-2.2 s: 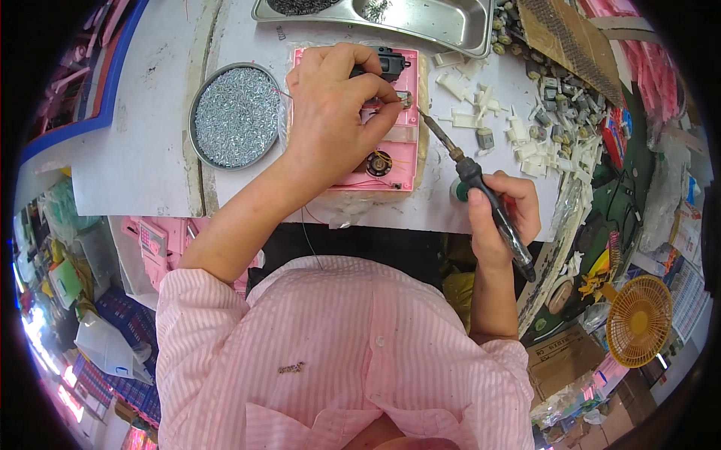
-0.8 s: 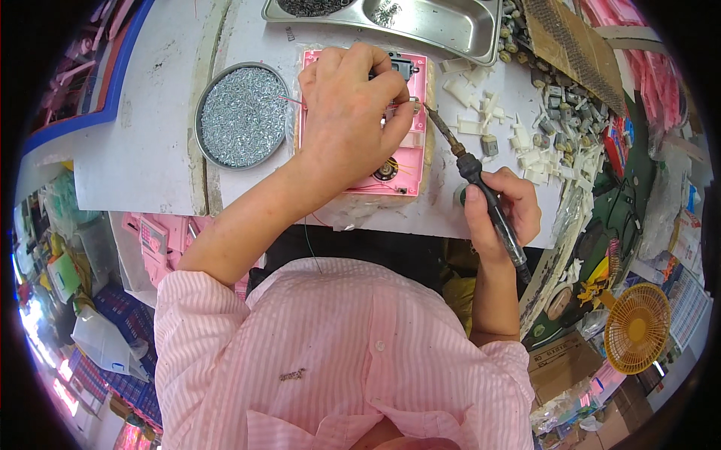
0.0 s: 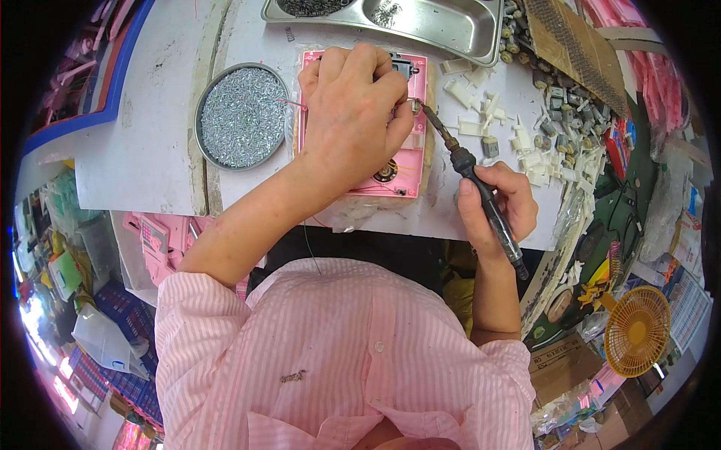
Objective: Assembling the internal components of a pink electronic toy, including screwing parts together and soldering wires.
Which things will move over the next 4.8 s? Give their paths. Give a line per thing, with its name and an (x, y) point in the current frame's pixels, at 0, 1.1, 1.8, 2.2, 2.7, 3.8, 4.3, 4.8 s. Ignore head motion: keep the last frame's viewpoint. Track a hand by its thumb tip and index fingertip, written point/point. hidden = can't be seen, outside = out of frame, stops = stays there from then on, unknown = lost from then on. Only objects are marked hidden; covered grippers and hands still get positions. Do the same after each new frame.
black soldering iron: (474, 180) (474, 182) (482, 188) (516, 183) (443, 91) (461, 158) (452, 151) (455, 152)
thin red wire: (293, 102) (293, 102) (293, 102) (317, 105) (340, 99) (352, 88) (348, 85) (347, 85)
left hand: (401, 106)/(398, 101) (400, 106)/(398, 99) (402, 107)/(398, 99) (314, 131)/(310, 109) (381, 101)/(376, 96) (364, 93)/(353, 87) stops
right hand: (459, 181)/(479, 169) (459, 183)/(479, 174) (466, 189)/(488, 182) (504, 187)/(526, 179) (411, 118)/(436, 65) (443, 163)/(465, 142) (433, 156)/(451, 136) (435, 159)/(455, 143)

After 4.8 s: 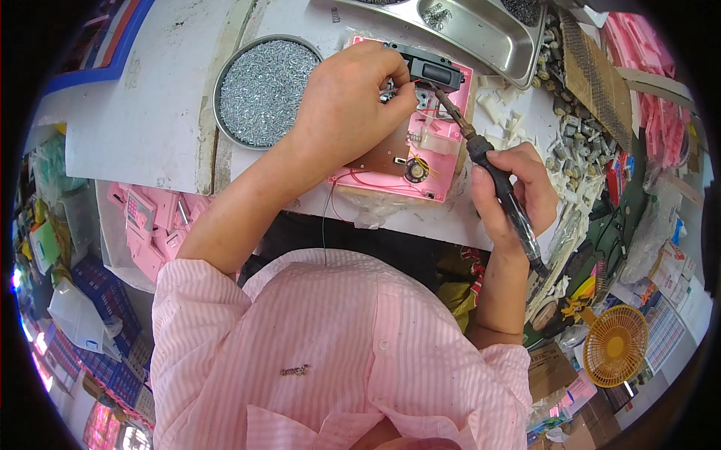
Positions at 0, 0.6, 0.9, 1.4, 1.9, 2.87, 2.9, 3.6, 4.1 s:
black soldering iron: (490, 165) (484, 158) (485, 156) (488, 160) (485, 156) (503, 177) (504, 177) (523, 184) (554, 229)
thin red wire: (413, 82) (408, 86) (407, 85) (408, 84) (405, 85) (403, 85) (403, 86) (391, 85) (396, 81)
left hand: (405, 90)/(396, 83) (410, 90)/(399, 82) (408, 89)/(399, 80) (408, 87)/(400, 80) (407, 87)/(399, 80) (408, 85)/(399, 79) (408, 85)/(399, 79) (402, 87)/(400, 75) (423, 159)/(430, 151)
right hand: (469, 168)/(492, 157) (469, 156)/(483, 142) (471, 154)/(487, 139) (471, 161)/(486, 147) (470, 152)/(487, 138) (487, 177)/(506, 165) (488, 177)/(507, 164) (510, 187)/(530, 175) (540, 231)/(565, 221)

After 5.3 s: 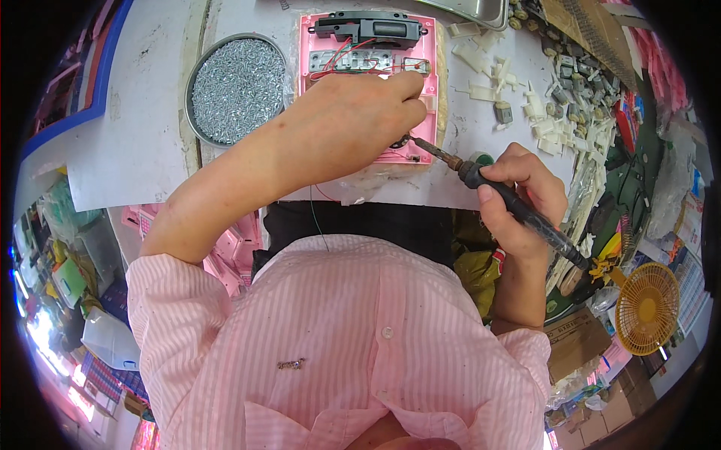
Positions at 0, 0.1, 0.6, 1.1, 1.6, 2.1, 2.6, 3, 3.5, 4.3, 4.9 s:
black soldering iron: (493, 189) (498, 191) (500, 199) (493, 196) (553, 227) (623, 309) hidden hidden hidden hidden hidden
left hand: (393, 128)/(400, 117) (392, 127)/(398, 117) (387, 131)/(393, 125) (387, 141)/(390, 133) (388, 136)/(386, 128) (369, 126)/(387, 122) (359, 116)/(375, 81) (356, 107)/(377, 89) (366, 72)/(376, 55) (360, 132)/(387, 77) (319, 148)/(399, 91)
right hand: (480, 188)/(490, 173) (489, 192)/(499, 177) (491, 201)/(502, 186) (477, 194)/(487, 179) (547, 234)/(560, 218) (632, 298)/(629, 300) (544, 226)/(535, 207) (389, 165)/(409, 123) (415, 67)/(439, 72) (506, 3)/(515, 8) unknown

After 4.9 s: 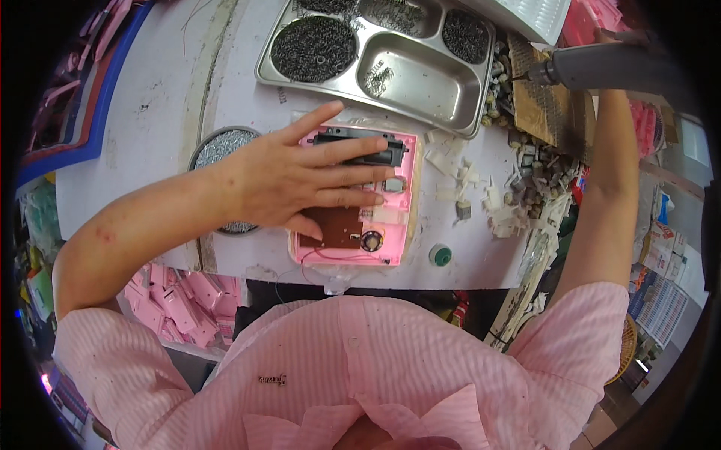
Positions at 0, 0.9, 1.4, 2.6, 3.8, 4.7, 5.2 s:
pink plastic back cover: hidden (412, 225) (373, 199) (354, 193) stops
gray electric screwdriver: (608, 65) hidden hidden (502, 69) (501, 361) (511, 341) (526, 347)
left hand: (308, 239)/(379, 201) (343, 162)/(397, 152) (348, 208)/(329, 134) (246, 169)/(239, 165) (337, 251)/(335, 247) (247, 159)/(239, 157) (352, 246)/(352, 242)
right hand: (574, 57)/(580, 54) (474, 207)/(499, 191) (405, 237)/(430, 195) (585, 19)/outside (462, 392)/(451, 368) (452, 313)/(470, 283) (476, 352)/(500, 312)

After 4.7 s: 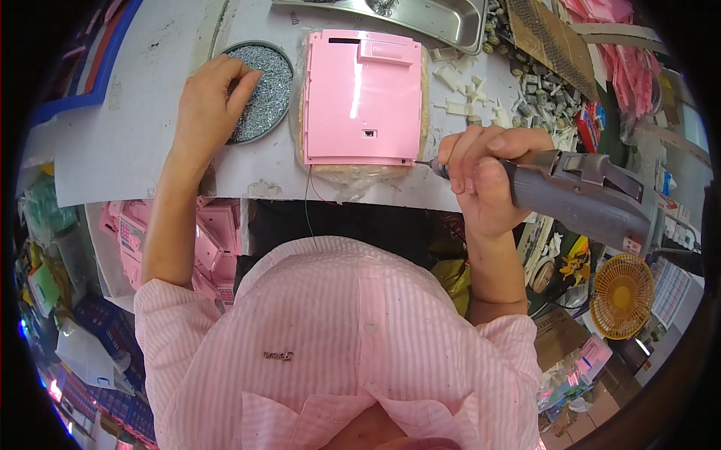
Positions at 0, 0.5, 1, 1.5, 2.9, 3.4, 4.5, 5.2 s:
gray electric screwdriver: (558, 193) (575, 195) (598, 208) (575, 116) (534, 12) outside outside outside
left hand: (253, 75)/(245, 76) (363, 138)/(363, 132) (394, 170)/(397, 162) (377, 124)/(359, 124) (253, 81)/(247, 83) (327, 106)/(320, 100) (292, 83)/(286, 73) (261, 95)/(252, 79)
right hand: (486, 166)/(498, 140) (526, 194)/(538, 149) (569, 214)/(562, 151) (501, 69)/(529, 60) outside outside outside (290, 9)/outside

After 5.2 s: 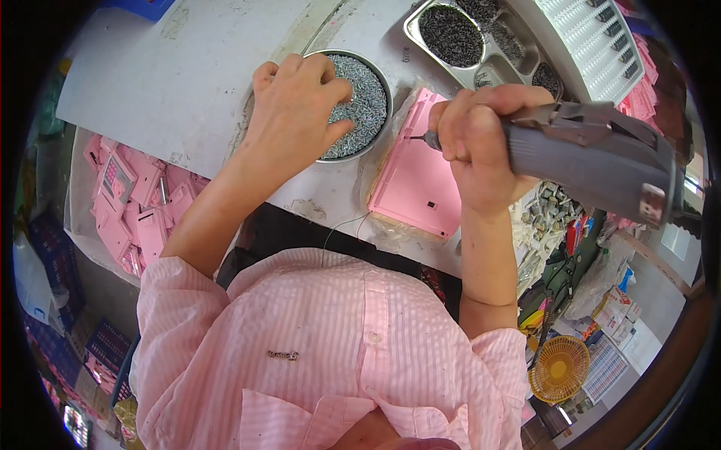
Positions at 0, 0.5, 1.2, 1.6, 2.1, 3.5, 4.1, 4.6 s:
pink plastic back cover: (422, 174) (422, 174) (422, 174) (422, 174) (422, 174) (422, 174) (341, 154) hidden
gray electric screwdriver: (563, 155) (582, 195) (596, 212) (594, 210) (549, 153) (501, 291) (604, 345) (615, 295)
left hand: (344, 114)/(346, 95) (401, 156)/(401, 147) (398, 158)/(400, 151) (400, 153)/(399, 135) (357, 106)/(343, 105) (326, 143)/(350, 110) (339, 94)/(332, 37) (119, 151)/(114, 150)
right hand: (479, 106)/(488, 95) (526, 157)/(545, 126) (570, 194)/(574, 144) (549, 174)/(559, 136) (441, 109)/(468, 107) (391, 250)/(423, 230) (609, 385)/(629, 351) (596, 303)/(601, 255)

